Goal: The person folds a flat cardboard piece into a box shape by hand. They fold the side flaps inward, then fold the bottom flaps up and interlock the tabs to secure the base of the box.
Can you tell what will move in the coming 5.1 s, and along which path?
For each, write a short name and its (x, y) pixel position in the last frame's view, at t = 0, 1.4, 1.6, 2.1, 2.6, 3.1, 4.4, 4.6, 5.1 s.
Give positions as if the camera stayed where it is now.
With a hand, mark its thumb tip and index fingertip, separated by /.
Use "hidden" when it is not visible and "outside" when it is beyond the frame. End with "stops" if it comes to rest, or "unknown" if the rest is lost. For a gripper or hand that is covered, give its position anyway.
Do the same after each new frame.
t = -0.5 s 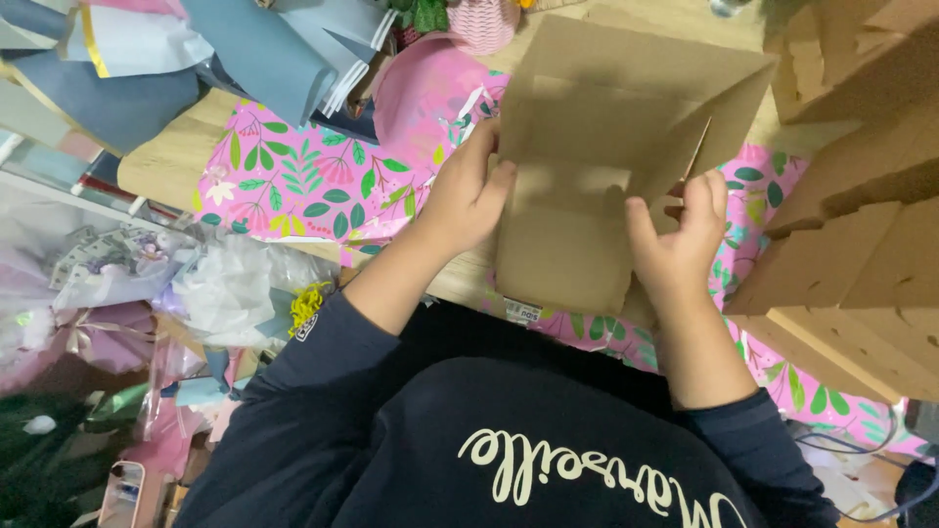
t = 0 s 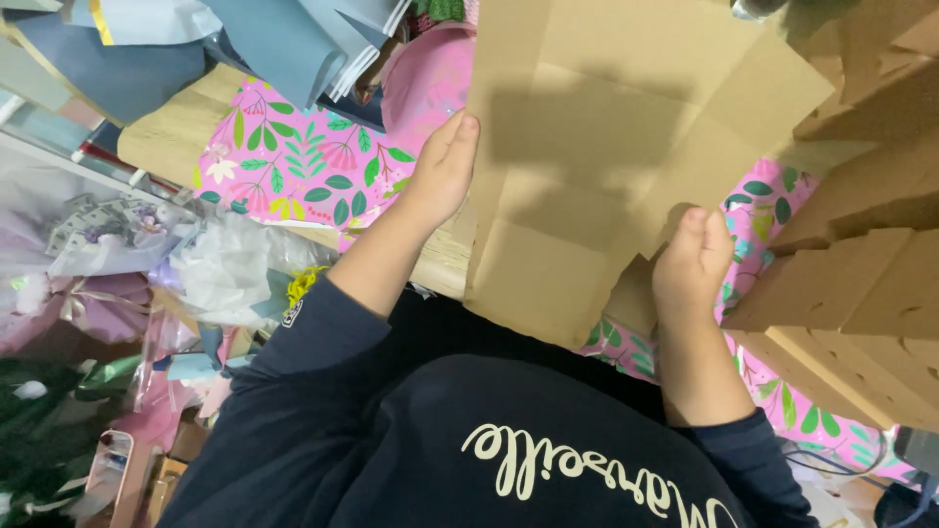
brown die-cut cardboard box blank: (580, 169) (601, 194) (592, 183) (593, 192) (593, 203) (591, 200) (595, 215) (588, 224) (582, 227)
left hand: (468, 115)/(502, 102) (520, 199)/(522, 174) (513, 189)/(511, 170) (525, 205)/(519, 151) (582, 241)/(573, 225) (635, 255)/(625, 244) (615, 266)/(618, 248) (621, 264)/(618, 252) (627, 266)/(622, 258)
right hand: (710, 212)/(685, 239) (646, 227)/(665, 210) (648, 213)/(663, 199) (657, 245)/(668, 224) (677, 250)/(689, 234) (664, 257)/(672, 243) (674, 284)/(702, 253) (640, 295)/(652, 282) (646, 298)/(652, 285)

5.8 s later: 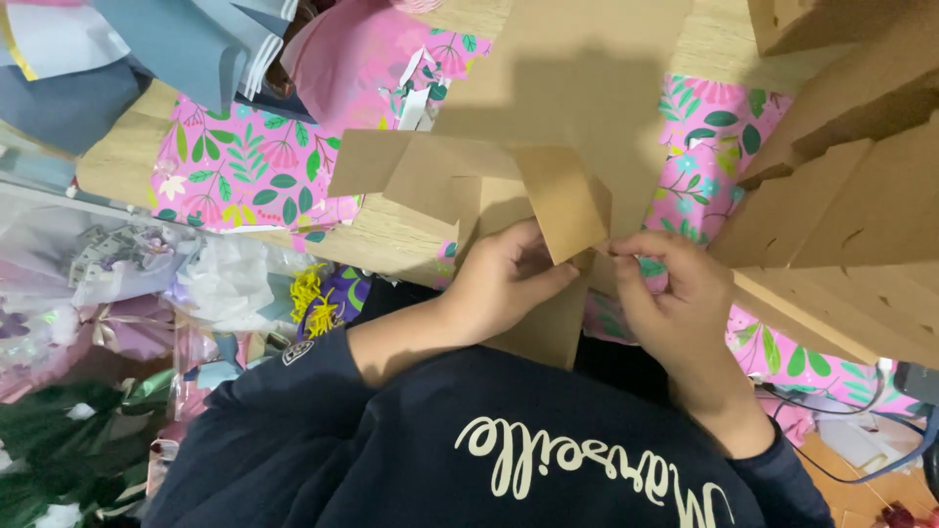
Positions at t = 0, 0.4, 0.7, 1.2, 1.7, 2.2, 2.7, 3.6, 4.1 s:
brown die-cut cardboard box blank: (521, 213) (493, 116) (494, 29) (524, 34) (516, 70) (531, 51) (535, 40) stops
left hand: (579, 265)/(578, 240) (548, 184)/(559, 152) (560, 105)/(570, 73) (579, 82)/(580, 59) (570, 77)/(564, 61) (580, 84)/(588, 68) (565, 68)/(586, 50) (560, 67)/(587, 57) (565, 70)/(589, 64)
right hand: (616, 252)/(616, 245) (597, 185)/(593, 181) (631, 83)/(612, 86) (632, 42)/(613, 50) (628, 49)/(609, 57) (630, 50)/(611, 52) (628, 51)/(610, 52) (627, 55)/(613, 54) (635, 51)/(617, 52)

